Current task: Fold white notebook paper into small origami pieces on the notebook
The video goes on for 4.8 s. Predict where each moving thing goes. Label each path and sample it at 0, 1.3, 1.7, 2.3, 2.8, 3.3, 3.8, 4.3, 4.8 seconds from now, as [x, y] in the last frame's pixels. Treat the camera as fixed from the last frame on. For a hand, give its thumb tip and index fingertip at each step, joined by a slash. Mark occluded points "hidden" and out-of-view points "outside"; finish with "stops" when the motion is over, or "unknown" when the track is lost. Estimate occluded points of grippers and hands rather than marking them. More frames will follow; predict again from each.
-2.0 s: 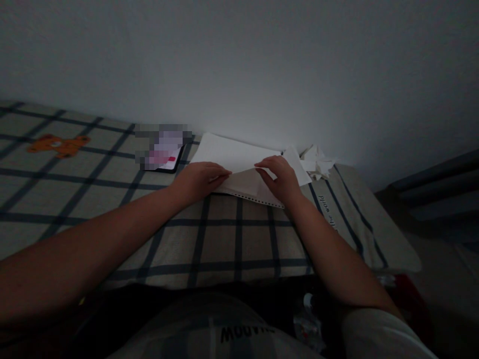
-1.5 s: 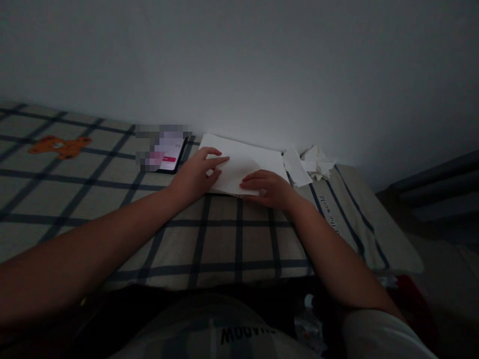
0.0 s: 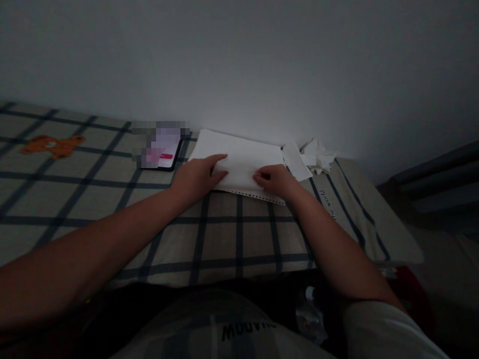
small white lined paper sheet: [240, 177] [242, 179] [237, 182] [239, 185] [237, 188] [237, 190] [235, 189] [228, 192] [230, 194]
left hand: [224, 171]/[224, 158] [227, 175]/[231, 168] [234, 184]/[233, 172] [232, 195]/[238, 184] [232, 198]/[236, 185] [230, 190]/[234, 179] [229, 188]/[231, 178] [227, 195]/[230, 184] [230, 198]/[235, 185]
right hand: [254, 177]/[260, 185] [251, 177]/[247, 173] [243, 186]/[240, 183] [250, 178]/[244, 161] [245, 184]/[240, 164] [250, 190]/[242, 178] [249, 189]/[240, 181] [242, 187]/[237, 179] [243, 188]/[238, 179]

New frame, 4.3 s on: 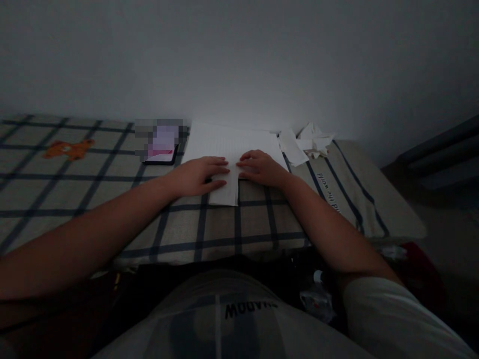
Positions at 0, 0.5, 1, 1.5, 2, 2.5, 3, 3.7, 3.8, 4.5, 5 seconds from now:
right hand: [239, 175]/[234, 169] [240, 177]/[235, 168] [242, 174]/[234, 166] [242, 172]/[235, 169] [242, 172]/[235, 169] [239, 169]/[237, 169] [241, 171]/[236, 173] [240, 167]/[236, 169] [240, 167]/[237, 169] [239, 168]/[237, 169] [244, 166]/[234, 163]

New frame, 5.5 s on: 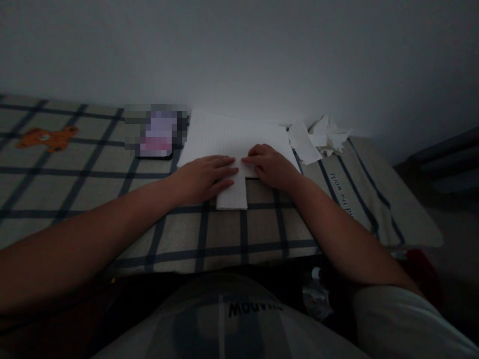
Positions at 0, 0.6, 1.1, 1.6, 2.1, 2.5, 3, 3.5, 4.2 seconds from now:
right hand: [251, 164]/[239, 167] [250, 167]/[237, 167] [252, 167]/[236, 166] [257, 164]/[239, 161] [260, 163]/[237, 154] [254, 167]/[236, 163] [245, 170]/[238, 170] stops

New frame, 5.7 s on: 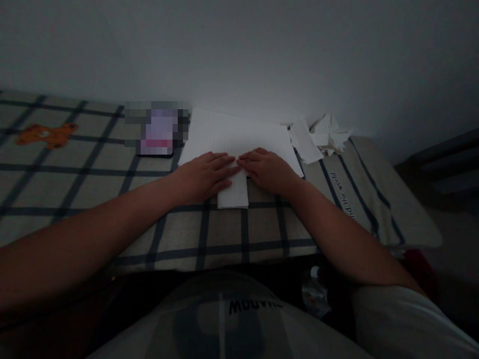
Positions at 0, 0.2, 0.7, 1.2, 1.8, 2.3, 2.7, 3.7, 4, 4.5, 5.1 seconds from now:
left hand: [230, 183]/[239, 168] [230, 183]/[238, 167] [219, 169]/[222, 164] [222, 160]/[221, 161] [219, 154]/[221, 155] [220, 166]/[221, 154] [221, 166]/[215, 167] [220, 167]/[216, 155] [219, 166]/[216, 152] [228, 173]/[234, 176] [229, 176]/[236, 175]

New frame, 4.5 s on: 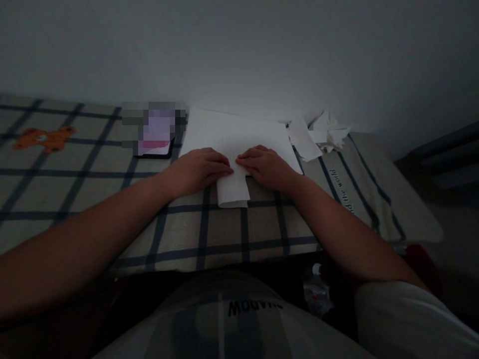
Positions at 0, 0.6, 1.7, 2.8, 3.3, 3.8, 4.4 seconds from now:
left hand: [227, 173]/[233, 175] [228, 175]/[235, 174] [230, 179]/[236, 175] [222, 174]/[233, 172] [221, 179]/[233, 171] [224, 187]/[234, 171] [220, 189]/[235, 187]
right hand: [245, 165]/[233, 164] [240, 170]/[234, 166] [241, 175]/[235, 165] [241, 179]/[235, 165] [241, 179]/[235, 165] [241, 179]/[234, 165] [248, 168]/[234, 162]

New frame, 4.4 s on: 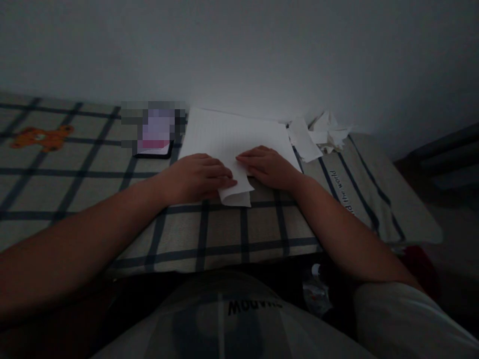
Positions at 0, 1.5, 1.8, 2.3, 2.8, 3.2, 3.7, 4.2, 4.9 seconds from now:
left hand: [220, 190]/[235, 187] [232, 156]/[231, 163] [235, 161]/[233, 163] [233, 162]/[231, 164] [232, 162]/[232, 166] [231, 160]/[230, 164] [229, 158]/[226, 163] [227, 156]/[226, 161] [225, 157]/[224, 159]
right hand: [248, 168]/[233, 162] [247, 143]/[249, 151] [242, 150]/[246, 156] [238, 158]/[239, 160] [238, 159]/[240, 161] [240, 155]/[247, 160] [247, 147]/[249, 154] [245, 152]/[248, 155] [245, 152]/[245, 154]

